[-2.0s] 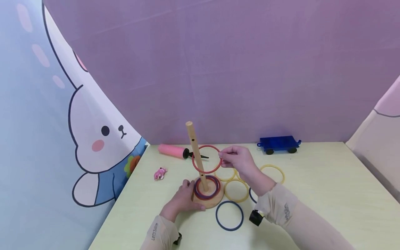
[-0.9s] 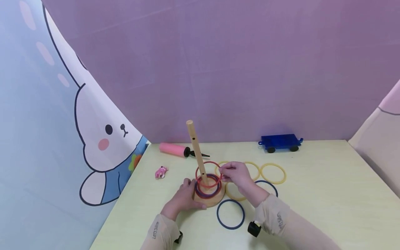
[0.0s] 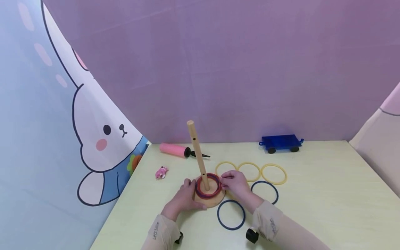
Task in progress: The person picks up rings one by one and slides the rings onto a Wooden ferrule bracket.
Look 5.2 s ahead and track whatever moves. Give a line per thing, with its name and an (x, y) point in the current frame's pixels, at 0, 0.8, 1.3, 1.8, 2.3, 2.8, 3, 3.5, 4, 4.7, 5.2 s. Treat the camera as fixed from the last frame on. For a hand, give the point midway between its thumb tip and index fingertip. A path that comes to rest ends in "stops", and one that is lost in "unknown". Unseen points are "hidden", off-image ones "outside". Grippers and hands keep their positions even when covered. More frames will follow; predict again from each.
blue plastic ring: (231, 215) (231, 215) (231, 215) (231, 215) (231, 215) (232, 217) (232, 218) (233, 210) (234, 198) (232, 180) (229, 172)
right hand: (219, 179) (225, 189) (231, 199) (237, 205) (239, 208) (240, 209) (240, 210) (240, 203) (242, 189) (242, 171) (240, 164)

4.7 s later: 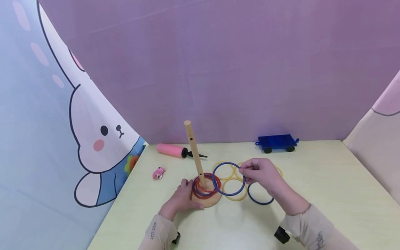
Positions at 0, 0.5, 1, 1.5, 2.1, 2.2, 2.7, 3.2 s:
blue plastic ring: (229, 179) (226, 172) (221, 166) (212, 158) (206, 147) (204, 145) (199, 134) (198, 128)
right hand: (238, 171) (236, 164) (231, 157) (223, 149) (218, 138) (217, 136) (212, 126) (212, 121)

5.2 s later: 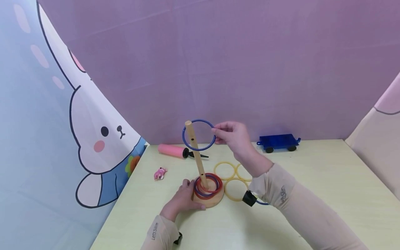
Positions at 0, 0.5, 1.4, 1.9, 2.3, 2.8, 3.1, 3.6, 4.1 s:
blue plastic ring: (199, 135) (200, 145) (206, 158) (208, 167) (208, 175) (207, 183) stops
right hand: (212, 129) (212, 139) (217, 153) (218, 162) (218, 170) (216, 179) (217, 180) (226, 180) (240, 180)

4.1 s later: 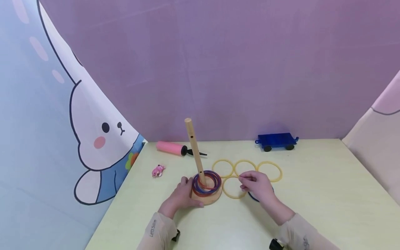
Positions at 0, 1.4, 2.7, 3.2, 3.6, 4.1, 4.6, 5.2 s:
blue plastic ring: (261, 190) (260, 191) (262, 196) (259, 198) (254, 193) (247, 186) (240, 177) (232, 167)
right hand: (239, 178) (272, 190) (273, 195) (270, 194) (264, 188) (257, 181) (251, 171) (244, 160)

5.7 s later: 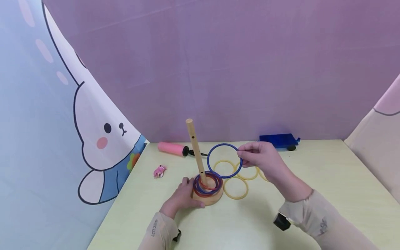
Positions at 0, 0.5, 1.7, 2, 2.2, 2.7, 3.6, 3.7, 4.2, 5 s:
blue plastic ring: (225, 160) (215, 153) (199, 137) (197, 132) (197, 130) (198, 130) (204, 144) (205, 144) (207, 152) (209, 170)
right hand: (237, 153) (227, 145) (212, 130) (211, 125) (210, 124) (212, 124) (217, 138) (217, 140) (218, 148) (218, 167)

